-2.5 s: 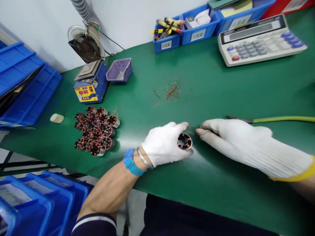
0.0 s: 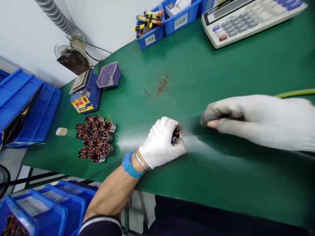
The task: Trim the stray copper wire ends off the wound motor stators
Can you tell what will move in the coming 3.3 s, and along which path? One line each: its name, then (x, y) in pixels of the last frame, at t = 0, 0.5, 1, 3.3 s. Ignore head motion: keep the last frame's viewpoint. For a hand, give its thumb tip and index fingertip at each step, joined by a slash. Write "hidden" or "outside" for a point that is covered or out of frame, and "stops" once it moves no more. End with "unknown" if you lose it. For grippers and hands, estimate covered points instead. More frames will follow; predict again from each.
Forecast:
copper-wound motor stator: (176, 136) (178, 136) (180, 138) (182, 133)
left hand: (175, 137)/(178, 134) (180, 138)/(179, 134) (181, 138)/(180, 136) (180, 125)/(176, 123)
right hand: (204, 121)/(204, 123) (181, 132)/(194, 141) (180, 130)/(196, 139) (185, 135)/(198, 143)

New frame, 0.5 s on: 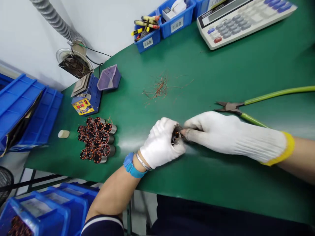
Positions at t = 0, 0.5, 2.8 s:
left hand: (178, 138)/(177, 133) (180, 137)/(179, 136) (177, 125)/(174, 123)

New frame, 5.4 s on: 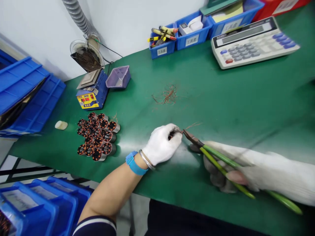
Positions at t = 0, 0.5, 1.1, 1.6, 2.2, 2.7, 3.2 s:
copper-wound motor stator: (173, 135) (171, 142) (178, 140) (179, 144) (179, 144) (181, 149) (181, 149)
left hand: (181, 136)/(178, 139) (186, 150)/(171, 134) (191, 152)/(170, 116) (189, 153)/(175, 117) (186, 157)/(174, 115) (187, 164)/(175, 114) (186, 162)/(179, 116)

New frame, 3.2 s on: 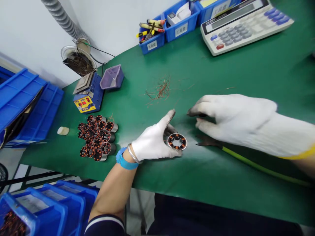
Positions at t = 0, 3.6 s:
copper-wound motor stator: (177, 142) (177, 133)
left hand: (182, 154)/(173, 109) (189, 138)/(172, 133)

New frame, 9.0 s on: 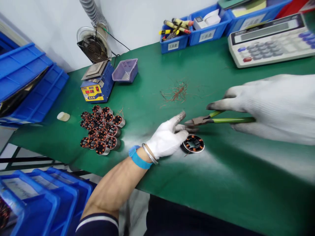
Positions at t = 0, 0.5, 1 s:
left hand: (193, 133)/(184, 113) (189, 132)/(182, 112) (202, 149)/(183, 148)

